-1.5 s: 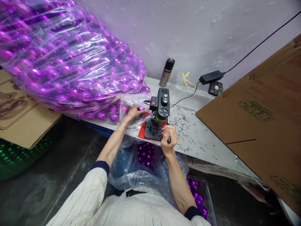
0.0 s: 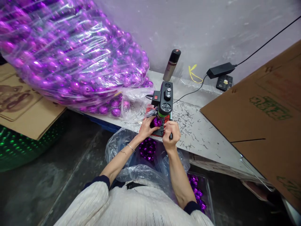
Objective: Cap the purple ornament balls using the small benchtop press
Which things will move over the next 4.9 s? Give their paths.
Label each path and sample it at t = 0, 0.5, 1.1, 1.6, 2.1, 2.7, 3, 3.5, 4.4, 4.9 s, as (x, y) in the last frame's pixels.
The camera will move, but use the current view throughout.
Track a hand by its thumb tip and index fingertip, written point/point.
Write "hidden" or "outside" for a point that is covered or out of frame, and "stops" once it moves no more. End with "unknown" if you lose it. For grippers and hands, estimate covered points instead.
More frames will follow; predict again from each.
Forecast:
purple ornament ball: (157, 122) (157, 123) (157, 123) (156, 138) hidden hidden hidden hidden hidden hidden
purple ornament ball: hidden hidden hidden hidden hidden (131, 105) (138, 110) (143, 110) (157, 123) (157, 123)
left hand: (159, 127)/(156, 117) (160, 128)/(156, 117) (160, 128)/(157, 117) (156, 148)/(157, 130) (128, 109)/(126, 100) (132, 110)/(131, 102) (140, 113)/(139, 105) (141, 108)/(142, 105) (160, 128)/(157, 116) (160, 128)/(157, 117)

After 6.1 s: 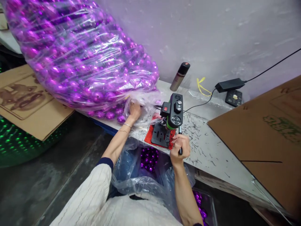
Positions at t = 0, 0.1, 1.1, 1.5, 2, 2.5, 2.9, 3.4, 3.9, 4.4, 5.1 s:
press lever with black handle: (181, 149) (180, 150) (180, 150) (180, 150) (185, 148) (184, 150) (178, 152) (177, 152) (182, 149) (184, 149) (187, 148)
purple ornament ball: hidden hidden (144, 115) (148, 130) (160, 132) (165, 133) (164, 133) (164, 133) (157, 157) hidden hidden
purple ornament ball: hidden hidden (151, 118) (151, 118) (151, 118) (151, 118) (151, 118) (151, 118) (151, 118) (148, 118) (161, 134)
left hand: (138, 105)/(139, 100) (138, 104)/(138, 100) (147, 120)/(146, 110) (150, 130)/(149, 122) (163, 135)/(158, 125) (166, 139)/(162, 126) (166, 139)/(163, 126) (166, 138)/(163, 126) (155, 130)/(153, 120) (151, 119)/(148, 113) (163, 139)/(160, 129)
right hand: (179, 140)/(172, 144) (178, 140)/(172, 144) (178, 140)/(171, 144) (178, 140)/(172, 144) (182, 136)/(176, 141) (180, 139)/(174, 142) (175, 142)/(170, 144) (176, 143)/(170, 145) (180, 139)/(173, 143) (181, 137)/(175, 143) (183, 135)/(177, 141)

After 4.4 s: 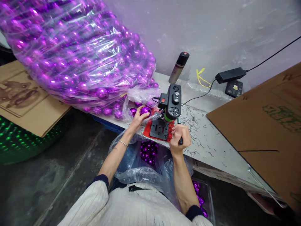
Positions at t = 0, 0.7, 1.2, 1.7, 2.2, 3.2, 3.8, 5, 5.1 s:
press lever with black handle: (181, 141) (184, 139) (182, 140) (175, 143) (172, 142) (179, 140) (183, 139) stops
purple ornament ball: (145, 112) (159, 127) (162, 125) (162, 126) (161, 125) hidden hidden hidden hidden
purple ornament ball: (133, 112) (133, 112) (133, 112) (133, 112) (133, 112) (139, 112) (154, 125) (153, 121) (153, 121)
left hand: (149, 113)/(146, 106) (162, 132)/(158, 122) (164, 131)/(162, 120) (164, 132)/(162, 121) (164, 131)/(162, 120) (141, 116)/(137, 110) (155, 127)/(152, 119) (153, 123)/(151, 116) (153, 122)/(152, 117)
right hand: (178, 129)/(172, 135) (180, 127)/(174, 133) (179, 128)/(173, 133) (172, 135)/(168, 137) (171, 136)/(167, 139) (178, 130)/(171, 136) (179, 128)/(173, 134) stops

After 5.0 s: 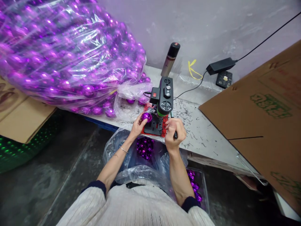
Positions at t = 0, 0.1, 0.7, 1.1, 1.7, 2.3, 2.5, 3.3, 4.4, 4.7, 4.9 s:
purple ornament ball: (146, 117) (147, 118) (157, 121) (156, 121) (155, 121) (155, 157) hidden hidden hidden hidden hidden
purple ornament ball: (142, 100) (142, 100) (142, 100) (142, 100) (142, 100) (142, 100) (141, 104) (136, 113) (155, 122) stops
left hand: (148, 119)/(146, 112) (147, 118)/(146, 113) (159, 127)/(155, 116) (158, 127)/(155, 116) (159, 128)/(155, 117) (153, 139)/(150, 124) (143, 103)/(141, 100) (138, 113)/(139, 111) (157, 127)/(154, 117) stops
right hand: (172, 123)/(166, 129) (173, 122)/(167, 129) (173, 122)/(166, 127) (168, 129)/(162, 132) (169, 128)/(164, 132) (172, 124)/(165, 130) (170, 125)/(165, 131) (170, 125)/(165, 131) (169, 127)/(164, 131) stops

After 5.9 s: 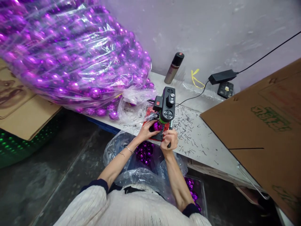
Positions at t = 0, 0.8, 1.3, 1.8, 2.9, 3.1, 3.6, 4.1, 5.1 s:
press lever with black handle: (169, 144) (174, 142) (176, 142) (176, 142) (170, 145) (170, 144) (176, 142) (174, 143) (173, 142)
purple ornament ball: (158, 126) (148, 154) hidden hidden hidden hidden hidden hidden hidden
purple ornament ball: hidden (131, 108) (140, 114) (157, 128) (159, 126) (159, 126) (155, 144) hidden hidden
left hand: (159, 132)/(158, 121) (138, 110)/(137, 104) (140, 111)/(141, 109) (158, 132)/(154, 121) (160, 132)/(157, 121) (160, 132)/(157, 121) (152, 140)/(150, 124) (144, 103)/(141, 100) (142, 107)/(143, 102)
right hand: (168, 138)/(163, 140) (172, 132)/(166, 138) (173, 131)/(167, 136) (173, 131)/(167, 136) (168, 137)/(163, 138) (169, 136)/(164, 138) (174, 131)/(167, 136) (172, 132)/(166, 138) (171, 133)/(165, 138)

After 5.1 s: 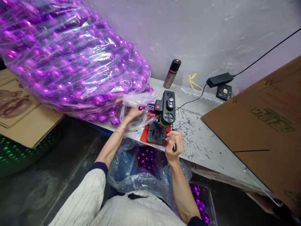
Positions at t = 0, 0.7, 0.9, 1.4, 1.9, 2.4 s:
press lever with black handle: (174, 146) (175, 146) (176, 146) (179, 144) (183, 140) (182, 141)
purple ornament ball: (142, 109) (142, 118) (145, 118) (145, 119) (148, 121) (155, 129)
left hand: (143, 111)/(143, 107) (145, 123)/(143, 112) (146, 123)/(145, 113) (145, 124)/(144, 114) (145, 119)/(147, 117) (157, 133)/(154, 124)
right hand: (172, 137)/(166, 142) (172, 136)/(167, 141) (172, 136)/(167, 141) (176, 132)/(170, 138) (178, 128)/(172, 136) (178, 129)/(172, 136)

